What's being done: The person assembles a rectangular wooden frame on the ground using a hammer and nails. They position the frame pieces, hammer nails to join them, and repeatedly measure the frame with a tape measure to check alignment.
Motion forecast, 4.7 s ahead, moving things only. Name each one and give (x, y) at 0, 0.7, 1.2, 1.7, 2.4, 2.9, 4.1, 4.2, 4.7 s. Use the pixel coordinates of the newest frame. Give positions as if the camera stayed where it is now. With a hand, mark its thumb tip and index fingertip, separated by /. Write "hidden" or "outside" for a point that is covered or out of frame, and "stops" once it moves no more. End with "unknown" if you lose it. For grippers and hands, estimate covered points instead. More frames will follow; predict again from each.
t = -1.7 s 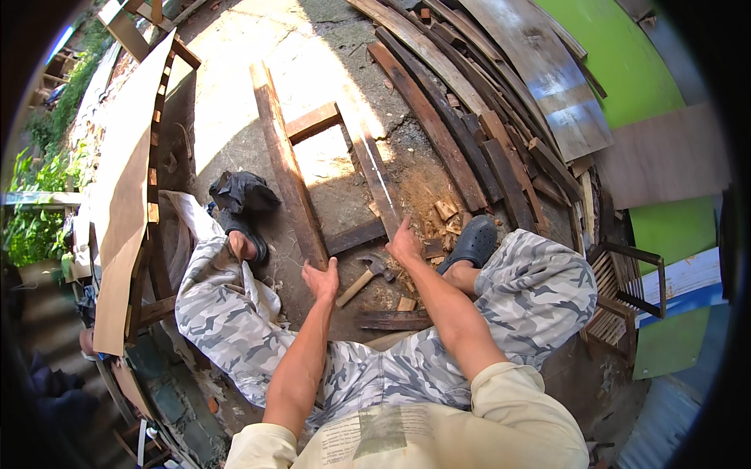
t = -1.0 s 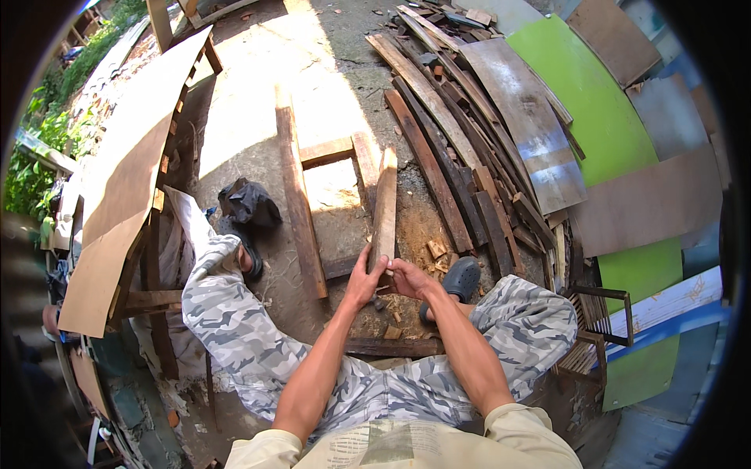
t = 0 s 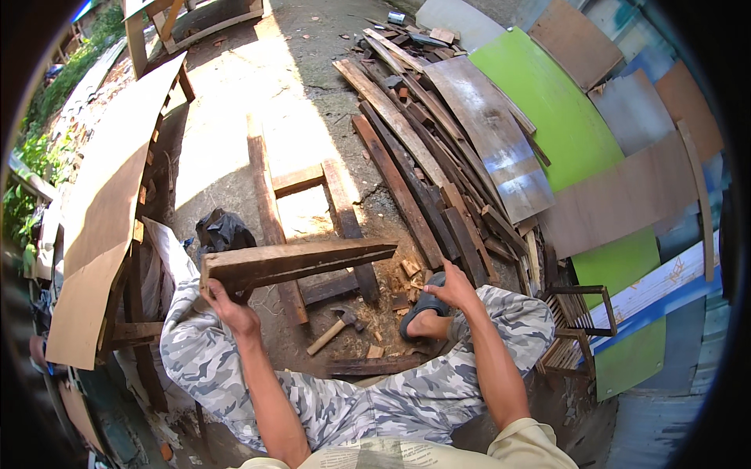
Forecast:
wooden beam with a white paint stripe: (293, 260) (327, 292) (309, 283) (294, 246) (324, 258) (331, 252) (356, 229) stops
left hand: (207, 283)/(209, 268) (189, 305)/(196, 299) (176, 273)/(192, 267) (184, 184)/(205, 175) (178, 224)/(203, 212) (263, 229)/(268, 233) (353, 291)/(343, 289) (342, 292)/(330, 290) (294, 312)/(294, 326)
right hand: (425, 291)/(446, 258) (431, 279)/(436, 253) (429, 289)/(425, 268) (385, 319)/(394, 279) (427, 295)/(428, 255) (392, 296)/(390, 282) (370, 304)/(389, 272) (368, 299)/(387, 268) (373, 298)/(390, 278)

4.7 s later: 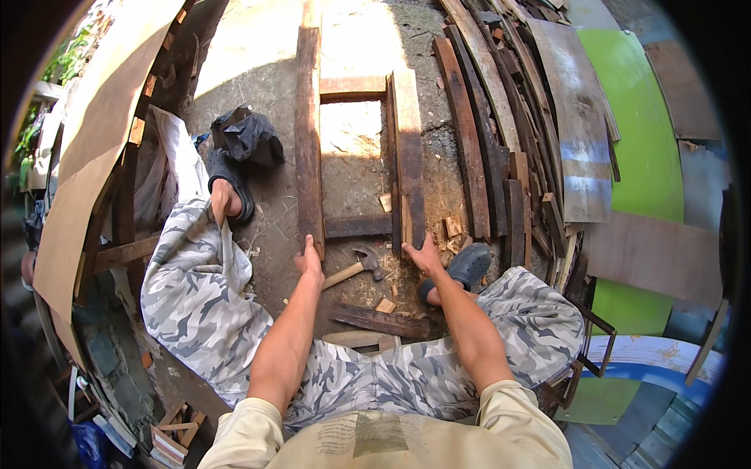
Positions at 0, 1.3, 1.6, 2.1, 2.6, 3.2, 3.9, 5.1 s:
wooden beam with a white paint stripe: (408, 158) (411, 161) (407, 161) (406, 159) (400, 159) (385, 165) (397, 168) (393, 172)
left hand: (314, 234)/(308, 248) (306, 236)/(312, 240) (303, 236)/(312, 238) (303, 234)/(305, 244) (415, 205)/(373, 188) (404, 201)/(369, 193) (414, 192)/(374, 191) (408, 201)/(381, 198)
right hand: (405, 246)/(428, 229) (398, 253)/(421, 244) (398, 256)/(420, 244) (389, 248)/(421, 240) (389, 259)/(416, 238) (382, 262)/(403, 241) (389, 251)/(405, 229) (386, 248)/(410, 235)

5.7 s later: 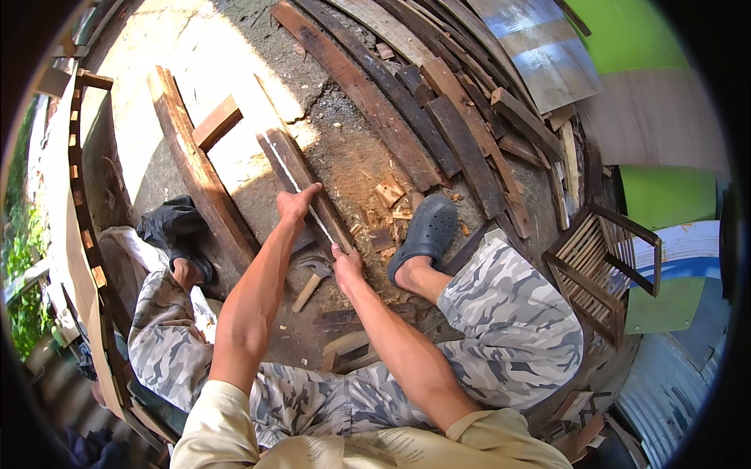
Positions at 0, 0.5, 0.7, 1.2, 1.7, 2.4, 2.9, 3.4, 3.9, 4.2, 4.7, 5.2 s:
wooden beam with a white paint stripe: (293, 174) (294, 173) (292, 172) (300, 171) (316, 164) (304, 149) (302, 140) (299, 141) (257, 170) (209, 259) (215, 240) (283, 147)
left hand: (319, 186)/(304, 197) (314, 192)/(306, 203) (316, 216)/(319, 223) (336, 230)/(340, 235) (275, 249)/(274, 251) (269, 267)/(284, 271) (274, 269)/(291, 279) (278, 262)/(299, 269) (277, 248)/(258, 234) (193, 290)/(186, 258) (110, 247)/(112, 218) (261, 268)/(254, 274)
right hand: (332, 245)/(337, 245) (330, 243)/(347, 242) (333, 242)/(353, 229) (344, 240)/(355, 225) (354, 230)/(354, 230) (334, 236)/(375, 205) (338, 233)/(365, 212) (336, 236)/(364, 217) (300, 219)/(302, 212) (331, 212)/(325, 150) (337, 280)/(338, 232) (330, 234)/(352, 205)

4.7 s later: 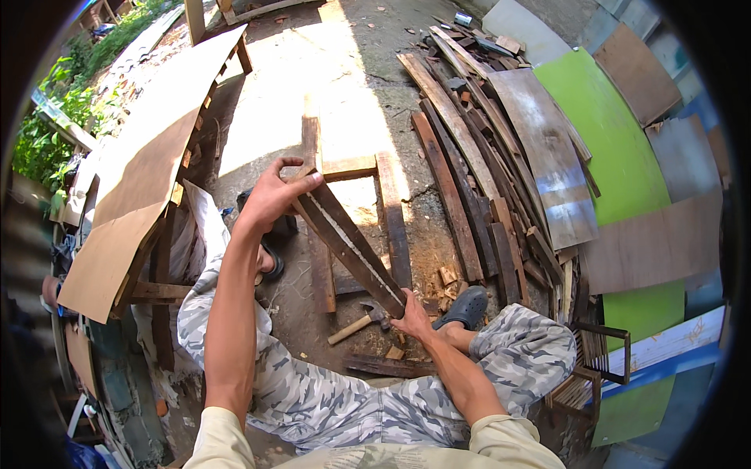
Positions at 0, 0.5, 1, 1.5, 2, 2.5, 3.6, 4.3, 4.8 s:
wooden beam with a white paint stripe: (346, 240) (390, 213) (403, 219) (400, 215) (400, 223) (394, 235) (381, 232) (379, 235) (387, 231)
left hand: (323, 179)/(299, 166) (329, 290)/(313, 294) (332, 294)/(314, 300) (333, 294)/(315, 300) (337, 294)/(317, 297) (387, 287)/(367, 280) (405, 293)/(378, 287) (391, 286)/(373, 288) (302, 300)/(314, 310)
right hand: (390, 322)/(406, 287) (397, 287)/(419, 273) (402, 291)/(427, 281) (397, 286)/(423, 275) (395, 300)/(425, 297) (415, 297)/(405, 298) (387, 302)/(388, 304) (384, 303)/(383, 305) (398, 300)/(398, 304)

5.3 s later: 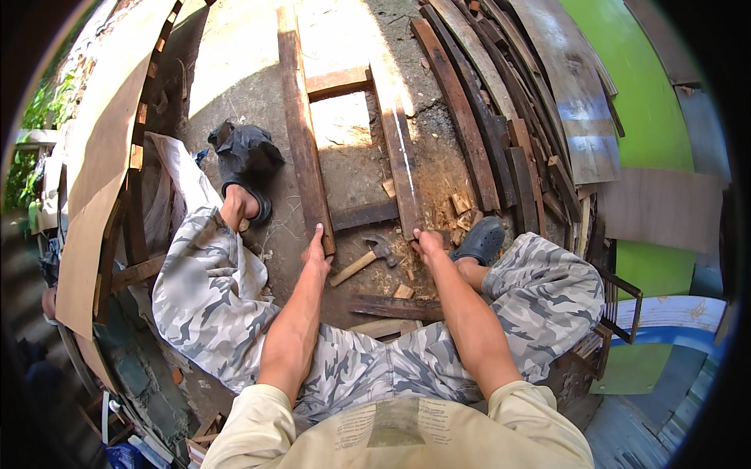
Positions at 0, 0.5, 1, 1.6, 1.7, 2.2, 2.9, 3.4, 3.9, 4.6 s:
left hand: (326, 225)/(315, 241) (335, 238)/(310, 246) (341, 239)/(316, 246) (339, 240)/(313, 246) (339, 240)/(312, 246) (309, 239)/(323, 246) (310, 239)/(327, 243) (313, 234)/(316, 248) (340, 252)/(307, 241) (339, 253)/(308, 243)
right hand: (413, 230)/(415, 229) (414, 231)/(418, 228) (415, 232)/(420, 229) (415, 231)/(421, 230) (416, 231)/(421, 231) (427, 219)/(419, 224) (425, 218)/(418, 220) (400, 228)/(431, 212) (402, 240)/(430, 219) (403, 239)/(430, 222)

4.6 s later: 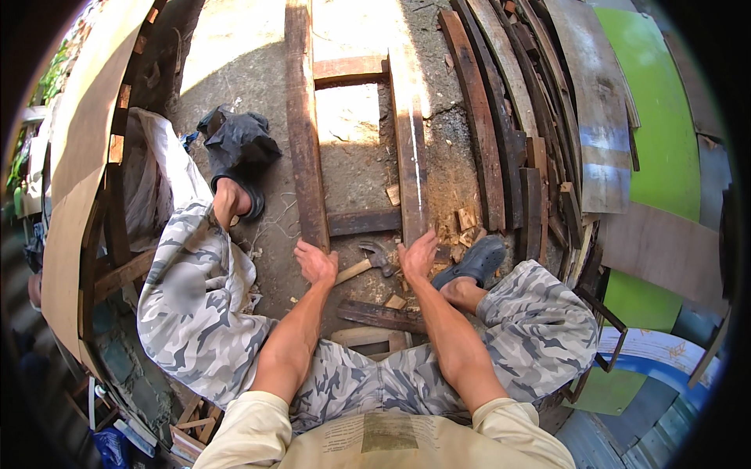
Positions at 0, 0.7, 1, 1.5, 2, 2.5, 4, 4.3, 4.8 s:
wooden beam with a white paint stripe: (411, 143) (411, 145) (408, 142) (414, 147) (412, 146) (413, 148) (417, 160) stops
short dark wooden plank: (532, 212) (532, 212) (532, 212) (532, 212) (532, 212) (532, 212) (537, 212) (503, 189) (444, 188)
left hand: (333, 254)/(301, 242) (332, 257)/(301, 244) (332, 254)/(302, 241) (394, 212)/(357, 192) (416, 173)/(372, 156) (408, 177)/(375, 155) (378, 245)/(348, 226) (398, 244)/(373, 221) (380, 250)/(355, 228)
right hand: (401, 245)/(430, 231) (402, 247)/(429, 236) (402, 243)/(430, 230) (394, 238)/(428, 229) (384, 242)/(412, 229) (385, 241)/(410, 229) (537, 228)/(534, 224) (506, 214)/(493, 217) (450, 205)/(456, 201)

